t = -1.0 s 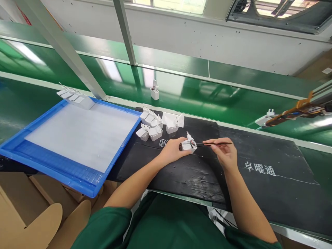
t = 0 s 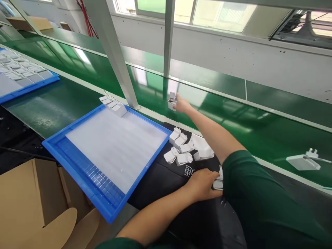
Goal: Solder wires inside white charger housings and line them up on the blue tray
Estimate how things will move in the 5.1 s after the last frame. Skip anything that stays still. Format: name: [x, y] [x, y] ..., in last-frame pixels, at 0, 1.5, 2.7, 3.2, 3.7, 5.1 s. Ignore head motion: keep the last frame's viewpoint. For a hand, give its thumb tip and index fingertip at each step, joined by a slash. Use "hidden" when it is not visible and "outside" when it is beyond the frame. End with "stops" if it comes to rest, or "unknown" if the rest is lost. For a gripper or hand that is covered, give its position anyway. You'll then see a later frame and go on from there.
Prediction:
white charger housing: [218, 183] [211, 174] [198, 168] stops
white charger housing: [172, 103] [255, 180] [251, 189] [240, 175] [232, 172] [232, 165]
white charger housing: [303, 162] [303, 162] [240, 135] [270, 174] [304, 210] [304, 210]
left hand: [224, 196]/[218, 184] [221, 185]/[222, 176] [234, 190]/[242, 178] [235, 184]/[248, 172] [230, 180]/[231, 170] [235, 174]/[232, 159]
right hand: [171, 107]/[174, 93] [247, 184]/[255, 168] [238, 138]/[243, 130] [253, 171]/[254, 164] outside [285, 194]/[310, 174]

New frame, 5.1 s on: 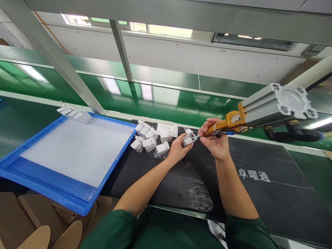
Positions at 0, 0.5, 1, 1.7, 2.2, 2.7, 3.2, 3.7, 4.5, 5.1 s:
gold and silver pneumatic dispenser tool: [249, 114] hidden hidden [287, 122] [286, 128] [281, 124] [281, 121] [282, 119] stops
white charger housing: [189, 138] [191, 142] [186, 138] [182, 163] [168, 168] [170, 165] [173, 169] [177, 169] [167, 153] [172, 146]
left hand: [191, 144]/[188, 135] [197, 147]/[193, 140] [191, 143]/[187, 135] [186, 168]/[175, 161] [172, 174]/[168, 165] [170, 167]/[172, 158] [178, 171]/[176, 163] [180, 172]/[181, 162] [168, 157]/[166, 141] [174, 151]/[174, 128]
right hand: [200, 138]/[207, 122] [197, 143]/[203, 128] [207, 147]/[203, 128] [214, 136]/[214, 124] stops

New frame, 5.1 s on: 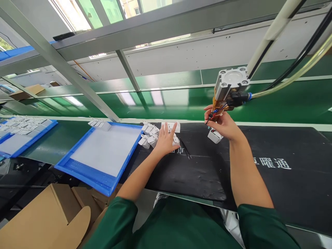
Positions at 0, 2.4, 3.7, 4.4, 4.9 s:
white charger housing: [168, 132] [107, 127] stops
bunch of white charger housings: [148, 142] [148, 142] [157, 140] [161, 140] [144, 138]
left hand: [178, 146]/[175, 124] [118, 128]/[102, 126] [162, 147]/[156, 133] [167, 151]/[161, 130] [141, 138]/[146, 124]

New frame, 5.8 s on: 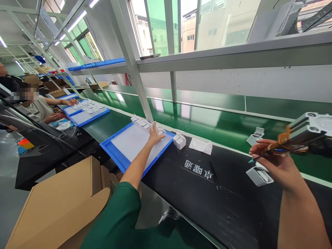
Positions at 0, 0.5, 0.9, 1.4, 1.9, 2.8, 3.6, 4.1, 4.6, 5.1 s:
gold and silver pneumatic dispenser tool: [296, 137] [294, 138] [296, 137] [297, 137] [296, 137] [297, 136] [298, 136] [301, 135] [288, 137] [268, 140]
white charger housing: [255, 138] [255, 138] [255, 138] [255, 138] [255, 138] [255, 138] [260, 124] [236, 163] [223, 160] [216, 158]
pair of white charger housings: [179, 141] [179, 141] [179, 141] [182, 140] [175, 132] [162, 129] [164, 131] stops
left hand: [165, 136]/[156, 122] [161, 135]/[149, 124] [160, 136]/[148, 125] [185, 146]/[182, 136] [169, 127]/[173, 129] [170, 133]/[164, 125] [199, 133]/[198, 118] [211, 168]/[222, 158] [216, 171]/[216, 162] [219, 170]/[219, 159]
right hand: [252, 156]/[257, 144] [251, 156]/[257, 144] [251, 155]/[256, 143] [251, 155]/[256, 143] [252, 155]/[256, 144] [251, 153]/[255, 147] [249, 153]/[247, 145] [248, 153]/[250, 143] [242, 162]/[241, 142] [228, 159]/[237, 142]

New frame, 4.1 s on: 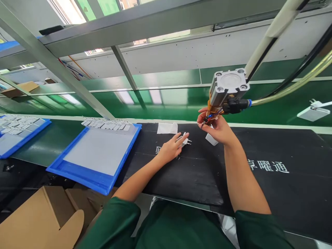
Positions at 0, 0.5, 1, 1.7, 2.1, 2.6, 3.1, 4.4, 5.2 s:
gold and silver pneumatic dispenser tool: [220, 97] [214, 103] [215, 111] [219, 112] [219, 112] [222, 121] [222, 121] [234, 99] [234, 99]
white charger housing: [183, 140] [180, 140] [176, 139] [176, 139] [176, 140] [180, 143] [177, 140] [167, 135] [174, 138]
left hand: [179, 147]/[186, 134] [185, 147]/[183, 139] [185, 146]/[183, 137] [186, 146]/[184, 137] [186, 146]/[184, 137] [191, 149]/[188, 142] [187, 146]/[185, 138] [178, 141]/[175, 132] [181, 145]/[179, 136]
right hand: [197, 124]/[198, 115] [189, 136]/[188, 117] [180, 137]/[183, 119] [181, 137]/[185, 120] [181, 140]/[185, 120] [178, 146]/[181, 127] [185, 146]/[184, 126] [203, 141]/[203, 137] [192, 151]/[183, 147]

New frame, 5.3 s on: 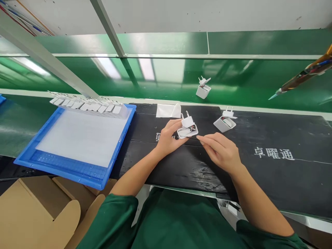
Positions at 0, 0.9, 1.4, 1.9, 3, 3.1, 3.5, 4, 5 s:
black tweezers: [196, 138] [193, 137] [199, 132] [197, 133] [190, 152] stops
white charger housing: [187, 129] [189, 131] [187, 129] [189, 131] [159, 122] [158, 122] [160, 122] [160, 121] [165, 124]
white charger housing: [203, 90] [203, 90] [203, 90] [203, 90] [203, 90] [203, 90] [131, 86] [192, 119] [193, 123]
left hand: [189, 135]/[188, 124] [190, 136]/[190, 126] [191, 136]/[188, 126] [193, 139]/[190, 128] [162, 128]/[160, 122] [163, 128]/[160, 123] [166, 127]/[163, 116] [163, 124]/[162, 109] [168, 125]/[165, 117]
right hand: [203, 143]/[193, 138] [202, 142]/[194, 138] [206, 137]/[200, 132] [205, 138]/[198, 133] [172, 114]/[171, 107] [157, 102]/[159, 90] [141, 89]/[144, 90] [192, 123]/[194, 118] [191, 128]/[194, 121]

